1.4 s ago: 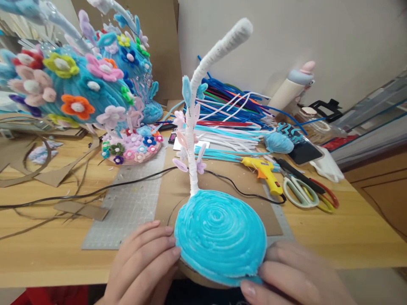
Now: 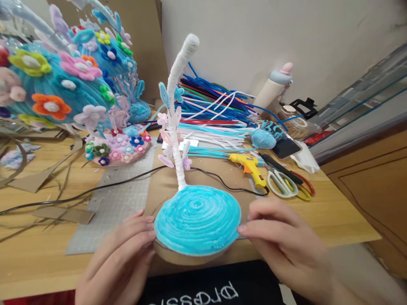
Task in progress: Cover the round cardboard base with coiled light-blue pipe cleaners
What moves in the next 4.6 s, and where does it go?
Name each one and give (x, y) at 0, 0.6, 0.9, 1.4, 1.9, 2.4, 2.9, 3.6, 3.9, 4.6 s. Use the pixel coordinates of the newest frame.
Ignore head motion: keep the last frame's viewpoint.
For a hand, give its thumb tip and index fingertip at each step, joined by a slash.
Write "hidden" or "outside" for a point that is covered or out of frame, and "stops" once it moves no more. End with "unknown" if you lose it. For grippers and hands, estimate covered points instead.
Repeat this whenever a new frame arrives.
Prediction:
round cardboard base with blue coil and white stem: (198, 220) (190, 215) (187, 215) (184, 218) (187, 216) (195, 232) (191, 218) (185, 211) (181, 215) (180, 221)
light-blue pipe cleaner: (240, 234) (235, 219) (235, 212) (232, 209) (244, 225) (242, 247) (239, 240) (240, 237) (242, 225) (239, 239)
left hand: (148, 242)/(159, 236) (141, 232)/(147, 224) (137, 229)/(145, 223) (135, 227)/(143, 221) (135, 230)/(135, 213) (135, 246)/(148, 235) (138, 239)/(148, 211) (158, 234)/(174, 220) (154, 242)/(174, 241) (152, 255)/(168, 258)
right hand: (254, 227)/(238, 233) (242, 212)/(238, 214) (239, 206)/(240, 208) (232, 207)/(231, 205) (228, 206)/(231, 205) (232, 219)/(233, 217) (228, 212)/(229, 207) (222, 211)/(224, 210) (224, 213)/(226, 214) (218, 217)/(214, 191)

